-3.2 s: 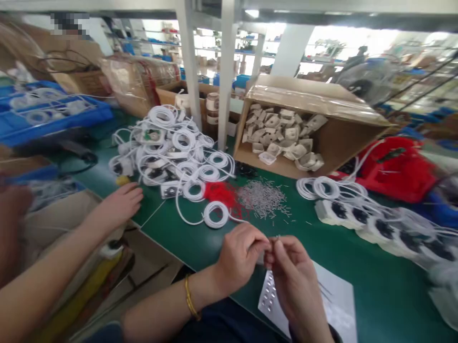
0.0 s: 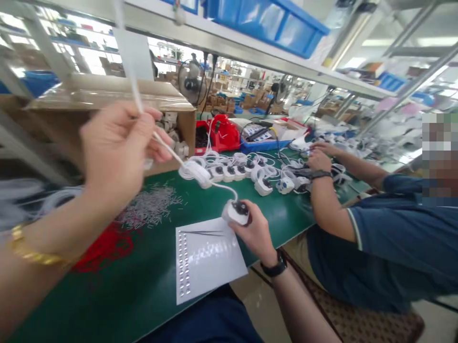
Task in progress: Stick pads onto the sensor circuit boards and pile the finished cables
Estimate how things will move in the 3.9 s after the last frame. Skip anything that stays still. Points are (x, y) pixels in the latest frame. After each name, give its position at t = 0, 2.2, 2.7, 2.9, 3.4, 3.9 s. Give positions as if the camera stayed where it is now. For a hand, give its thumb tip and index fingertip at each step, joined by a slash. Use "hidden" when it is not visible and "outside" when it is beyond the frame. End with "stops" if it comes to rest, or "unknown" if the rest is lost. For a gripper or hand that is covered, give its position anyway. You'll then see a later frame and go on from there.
white sensor with coiled white cable: (236, 212) hidden hidden hidden (248, 196) (248, 196)
white sensor with green circuit board and coiled cable: hidden hidden hidden hidden (94, 319) (102, 307)

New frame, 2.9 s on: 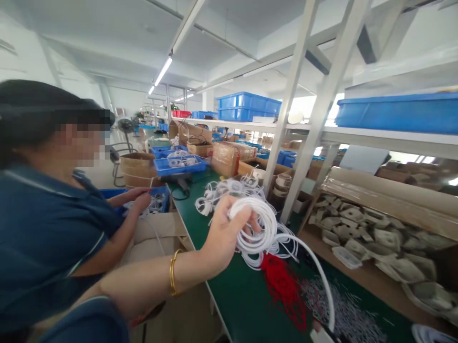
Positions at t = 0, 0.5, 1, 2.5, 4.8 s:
white sensor with green circuit board and coiled cable: (323, 334) outside outside outside outside
left hand: (253, 209)/(249, 214) (240, 251)/(236, 241) outside/(292, 332) outside outside

